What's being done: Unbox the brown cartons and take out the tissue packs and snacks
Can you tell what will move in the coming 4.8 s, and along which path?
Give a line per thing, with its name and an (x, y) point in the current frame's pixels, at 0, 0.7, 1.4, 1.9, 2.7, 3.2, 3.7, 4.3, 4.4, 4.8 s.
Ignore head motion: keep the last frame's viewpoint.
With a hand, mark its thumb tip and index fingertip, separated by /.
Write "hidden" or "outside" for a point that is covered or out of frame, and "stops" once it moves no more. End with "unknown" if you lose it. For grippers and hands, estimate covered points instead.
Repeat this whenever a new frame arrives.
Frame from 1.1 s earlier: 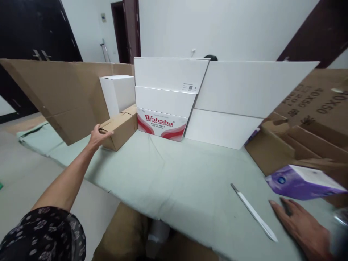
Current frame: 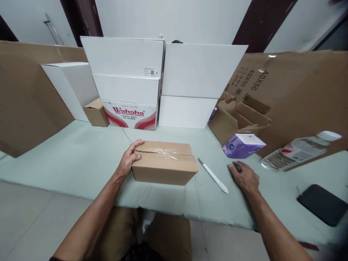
taped brown carton: (164, 162) (163, 163) (157, 161) (152, 160) (161, 162) (161, 162) (159, 162) (153, 161) (150, 162) (149, 163)
white utility knife: (214, 176) (206, 169) (170, 155) (163, 152) (206, 161) (209, 165) (210, 168) (170, 149) (156, 149) (151, 148)
left hand: (140, 155)/(143, 142) (139, 157)/(143, 142) (140, 159)/(146, 150) (140, 159)/(146, 150) (138, 159)/(144, 150) (139, 158)/(144, 149) (138, 157)/(139, 140) (140, 157)/(143, 144) stops
right hand: (230, 163)/(230, 163) (205, 171)/(205, 169) (177, 156)/(179, 160) (177, 154)/(173, 159) (210, 161)/(207, 159) (208, 163)/(207, 161) (207, 165)/(207, 162) (175, 150)/(175, 150) (160, 149)/(160, 149) (155, 148)/(158, 150)

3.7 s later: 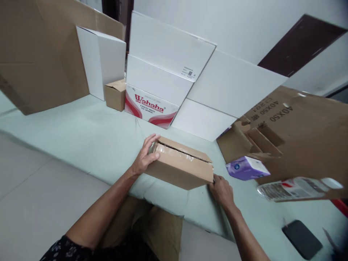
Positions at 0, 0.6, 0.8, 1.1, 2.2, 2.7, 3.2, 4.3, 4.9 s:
taped brown carton: (179, 164) (176, 162) (173, 161) (171, 162) (175, 163) (176, 163) (177, 162) (179, 163) (183, 164)
white utility knife: (214, 180) (198, 156) (182, 151) (175, 149) (184, 152) (192, 156) (222, 167) (211, 173) (217, 183)
left hand: (157, 153)/(160, 136) (160, 153)/(164, 141) (159, 153)/(163, 141) (158, 155)/(163, 141) (157, 155)/(162, 143) (157, 155)/(162, 143) (156, 155)/(161, 143) (155, 155)/(161, 143) (156, 161)/(155, 152)
right hand: (211, 177)/(210, 174) (203, 158)/(198, 157) (185, 152)/(181, 151) (178, 148)/(177, 151) (188, 153)/(189, 156) (198, 155)/(198, 159) (227, 168)/(221, 167) (212, 176)/(211, 174) (206, 174)/(210, 167)

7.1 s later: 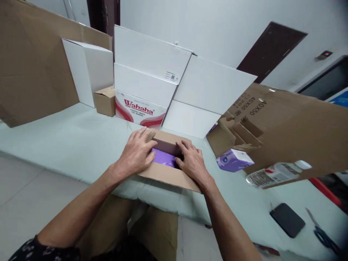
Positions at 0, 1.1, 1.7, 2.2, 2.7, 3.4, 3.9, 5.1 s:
purple tissue pack: (164, 158) (164, 158) (165, 161) (166, 161) (167, 160) (167, 155) (164, 128) (197, 176)
left hand: (153, 150)/(156, 146) (143, 149)/(140, 138) (165, 157)/(160, 156) (161, 154)/(156, 153) (167, 156)/(159, 150) (165, 148)/(160, 138) (153, 110)/(152, 111) (179, 199)/(163, 141)
right hand: (177, 157)/(176, 143) (204, 161)/(201, 155) (173, 166)/(174, 167) (171, 161)/(174, 159) (179, 153)/(176, 153) (182, 149)/(175, 147) (201, 143)/(194, 138) (206, 194)/(221, 171)

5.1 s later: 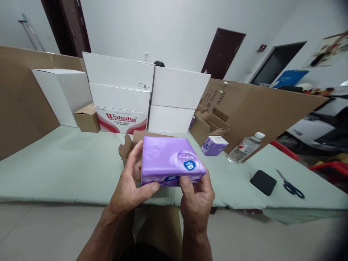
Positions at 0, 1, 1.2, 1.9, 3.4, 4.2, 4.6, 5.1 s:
taped brown carton: (142, 144) (142, 144) (158, 159) (186, 160) (220, 144) (208, 129) stops
purple tissue pack: (171, 161) (132, 152) (113, 152) (121, 158) (156, 163) (169, 168) (187, 177) (216, 148)
left hand: (160, 181)/(143, 141) (126, 172)/(106, 136) (111, 167)/(92, 138) (119, 169)/(104, 144) (151, 167)/(135, 149) (163, 178)/(146, 152) (176, 192)/(167, 161) (162, 192)/(164, 179)
right hand: (181, 173)/(191, 153) (191, 179)/(192, 171) (175, 178)/(174, 168) (216, 179)/(210, 178) (224, 153)/(225, 156) (196, 145)/(199, 137) (186, 195)/(186, 158) (209, 151)/(228, 149)

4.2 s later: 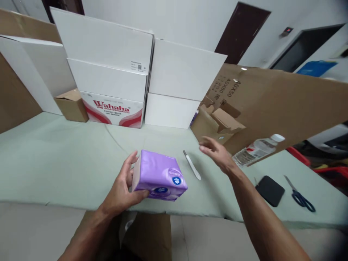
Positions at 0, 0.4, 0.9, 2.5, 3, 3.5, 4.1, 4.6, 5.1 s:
white utility knife: (192, 165) (192, 165) (192, 165) (192, 165) (192, 165) (191, 164) (151, 149) (131, 151) (164, 157)
purple tissue pack: (159, 175) (185, 191) (221, 147) (214, 144) stops
taped brown carton: hidden hidden hidden (44, 128) (135, 161) (139, 163) (140, 163) (132, 164) (137, 162)
left hand: (150, 189)/(134, 151) (167, 203)/(160, 163) (153, 195)/(157, 180) (37, 141)/outside (110, 175)/(112, 141) (116, 154)/(121, 138) (112, 157)/(121, 140) (112, 157)/(119, 142) (112, 157)/(119, 143)
right hand: (197, 144)/(201, 133) (179, 207)/(183, 161) (211, 149)/(234, 149) unknown

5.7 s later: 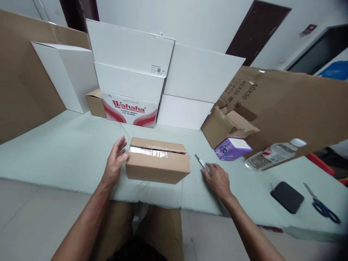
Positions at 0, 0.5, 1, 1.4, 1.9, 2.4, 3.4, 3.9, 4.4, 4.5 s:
taped brown carton: (158, 161) (158, 161) (156, 166) (161, 162) (161, 161) (158, 160) (155, 156) (161, 143) stops
yellow snack box: hidden (157, 160) (157, 160) (157, 160) (157, 160) (157, 160) (190, 147) (180, 200) (180, 187) (182, 185)
left hand: (128, 153)/(125, 137) (133, 163)/(128, 165) (136, 168)/(140, 161) (133, 169)/(142, 166) (133, 171)/(140, 153) (136, 170)/(123, 147) (145, 160)/(133, 141) (141, 245)/(122, 156) (147, 224)/(131, 148) (151, 226)/(139, 152)
right hand: (205, 169)/(204, 166) (187, 172)/(185, 169) (184, 184)/(178, 180) (165, 159)/(168, 146) (175, 153)/(170, 142) (193, 155)/(187, 153) (210, 132)/(204, 133) (191, 152)/(179, 161) (238, 206)/(215, 163) (206, 208)/(218, 175)

